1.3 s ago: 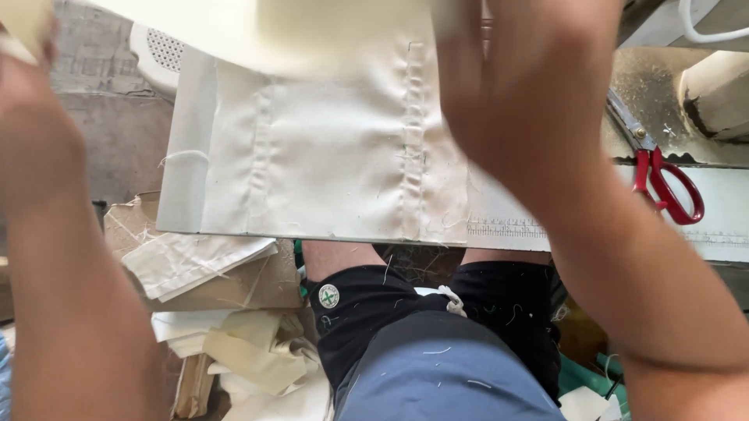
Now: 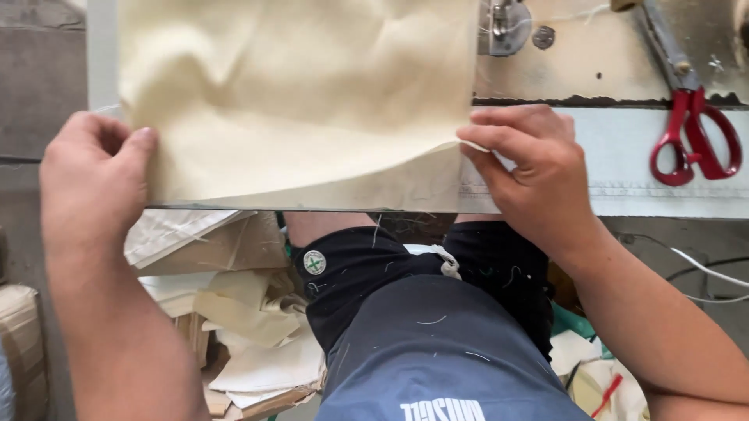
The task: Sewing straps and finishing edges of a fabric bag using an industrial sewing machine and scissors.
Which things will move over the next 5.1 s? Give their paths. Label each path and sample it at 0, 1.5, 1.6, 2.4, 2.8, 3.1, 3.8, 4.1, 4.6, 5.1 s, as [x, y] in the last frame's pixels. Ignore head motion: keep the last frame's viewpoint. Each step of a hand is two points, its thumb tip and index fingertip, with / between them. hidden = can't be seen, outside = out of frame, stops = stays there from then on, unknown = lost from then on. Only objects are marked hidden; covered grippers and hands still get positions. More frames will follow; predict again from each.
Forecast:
pale yellow fabric sheet: [298, 88] [292, 106] [290, 110] [310, 112] [294, 107] [297, 93] [289, 18] outside outside [328, 44]
left hand: [146, 136]/[137, 144] [154, 126]/[110, 108] [149, 130]/[107, 110] [146, 137]/[119, 108] [146, 153]/[118, 129] [144, 153]/[119, 127] [450, 13]/outside outside outside unknown
right hand: [463, 149]/[460, 138] [455, 200]/[450, 193] [456, 200]/[449, 196] [455, 199]/[454, 201] [463, 200]/[458, 204] [461, 201]/[457, 203] [479, 188]/[469, 192] [503, 154]/[498, 160] [515, 159]/[506, 161] [499, 163]/[501, 168]

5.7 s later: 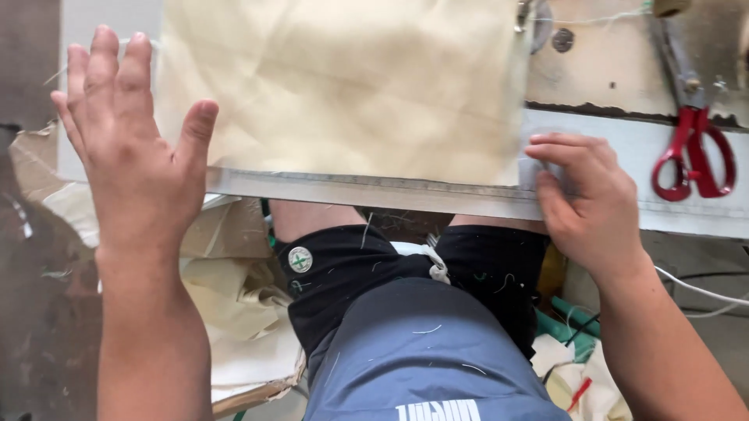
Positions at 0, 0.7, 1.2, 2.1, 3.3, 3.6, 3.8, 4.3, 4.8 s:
white hemmed fabric strip: hidden hidden hidden hidden [328, 295] [367, 100] [342, 100] [358, 102] [358, 102]
red-handled scissors: [692, 115] [692, 115] [692, 115] [692, 115] [692, 115] [692, 115] [692, 115] [693, 113] [673, 117]
left hand: [210, 101]/[140, 38] [149, 58]/outside [207, 205]/[206, 217] [7, 335]/[1, 339] [128, 306]/[71, 176] [188, 41]/outside [209, 46]/outside [430, 165]/[461, 152] [465, 184]/[466, 192]
right hand: [546, 170]/[531, 151] [535, 172]/[512, 165] [425, 196]/[422, 188] [424, 192]/[423, 196] [532, 273]/[518, 267] [546, 69]/[554, 26] [562, 141]/[555, 109] [687, 145]/[701, 109] [661, 172]/[690, 131]

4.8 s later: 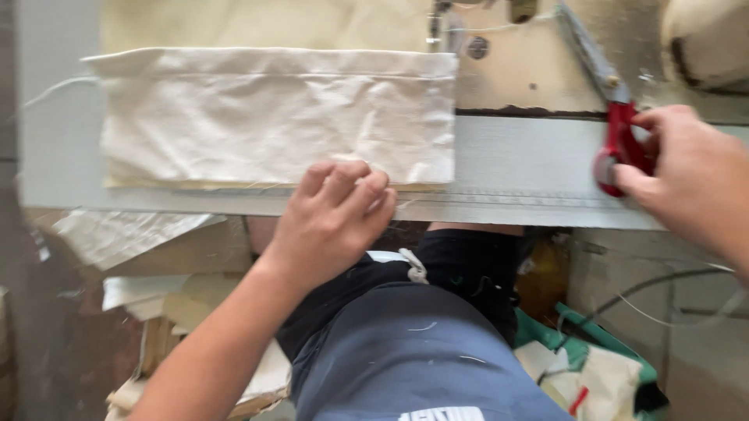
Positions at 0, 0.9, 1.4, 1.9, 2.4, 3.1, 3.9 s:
white hemmed fabric strip: [279, 119] [279, 119] [279, 119] [279, 119] [286, 105] [294, 109] [280, 101]
red-handled scissors: [619, 111] [493, 231] [543, 233] [605, 92] [598, 83] stops
left hand: [381, 188]/[384, 196] [359, 214]/[368, 215] [344, 294]/[349, 282] [159, 50]/outside [107, 35]/outside [217, 25]/outside [390, 56]/[384, 47]
right hand: [613, 166]/[639, 124] [526, 279]/[555, 244] [579, 285]/[593, 244] [597, 144]/[613, 130] [458, 173]/[446, 170] [452, 161]/[445, 155] [453, 162]/[446, 163]

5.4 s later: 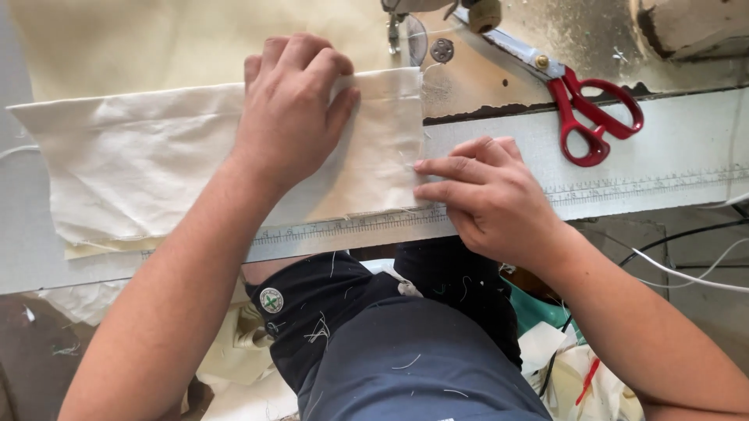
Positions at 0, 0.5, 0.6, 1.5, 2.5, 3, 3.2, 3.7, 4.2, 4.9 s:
pale yellow fabric sheet: [193, 44] [193, 44] [193, 44] [193, 44] [201, 45] [187, 14] [189, 1] outside outside [190, 24]
white hemmed fabric strip: [228, 158] [267, 156] [271, 153] [221, 163] [226, 165] [221, 164] [227, 165] [220, 141] [218, 132] [218, 116]
left hand: [351, 91]/[344, 74] [12, 105]/[21, 89] [42, 118]/[35, 115] [356, 152]/[352, 123] [396, 148]/[402, 100] [402, 170]/[398, 89] [402, 169]/[396, 86] [397, 146]/[390, 56] [400, 157]/[391, 57] [399, 145]/[388, 48]
right hand: [441, 190]/[417, 192] [404, 172]/[402, 128] [404, 168]/[402, 126] [444, 173]/[419, 155] [438, 191]/[420, 196] [418, 181]/[411, 164] [403, 153]/[400, 106] [400, 131]/[395, 81] [734, 54]/outside [411, 158]/[408, 158]

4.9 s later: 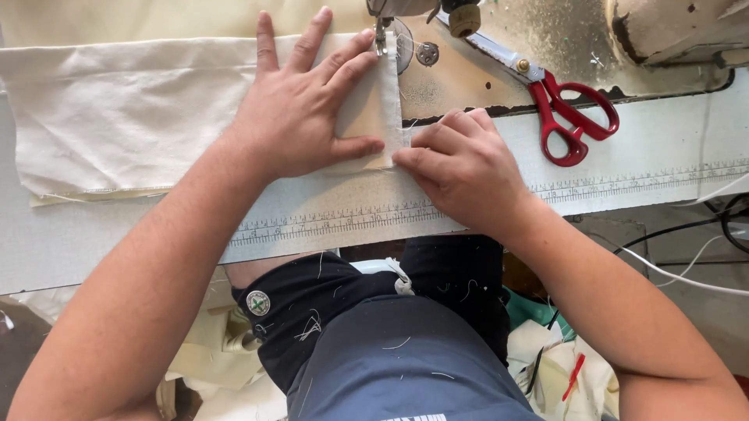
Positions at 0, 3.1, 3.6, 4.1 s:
pale yellow fabric sheet: [176, 21] outside [11, 142] [25, 167]
white hemmed fabric strip: [205, 115] [3, 34] [161, 231] [183, 232]
red-handled scissors: [541, 84] [541, 84] [541, 97] [438, 303]
left hand: [387, 144]/[376, 48] outside [288, 161]/[230, 86] [310, 200]/[229, 111]

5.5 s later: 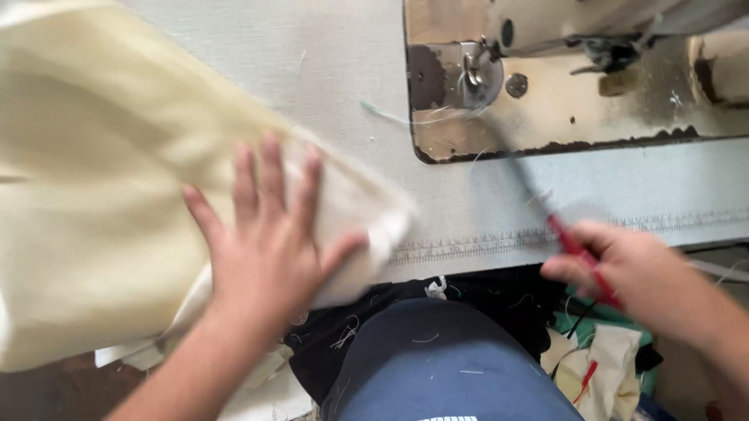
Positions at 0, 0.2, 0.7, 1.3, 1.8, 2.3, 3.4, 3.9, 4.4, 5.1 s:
pale yellow fabric sheet: [111, 175] [48, 157] [51, 201] [294, 353] [345, 331] [346, 330] [363, 324] [362, 319] [352, 320] [260, 321]
white hemmed fabric strip: [275, 251] [260, 186] [295, 137] [362, 224] [359, 228] [352, 231] [369, 233] [369, 231] [364, 229] [329, 215]
red-handled scissors: [556, 225] [666, 128] [702, 97] stops
left hand: [360, 228]/[305, 137] [301, 23]/outside outside [282, 141]/[199, 101] [235, 183]/[154, 156] [196, 181]/[185, 194] [200, 177]/[171, 189] [200, 176]/[169, 183] [197, 174]/[169, 182] [479, 210]/[495, 154]
right hand: [542, 266]/[570, 276] [620, 169]/[655, 181] [560, 133]/[587, 86] [451, 333]/[427, 300] [475, 303]/[465, 297] [485, 302]/[468, 289] [553, 208]/[562, 211] [545, 185]/[567, 183] [540, 183]/[531, 180] [491, 196]/[493, 154]

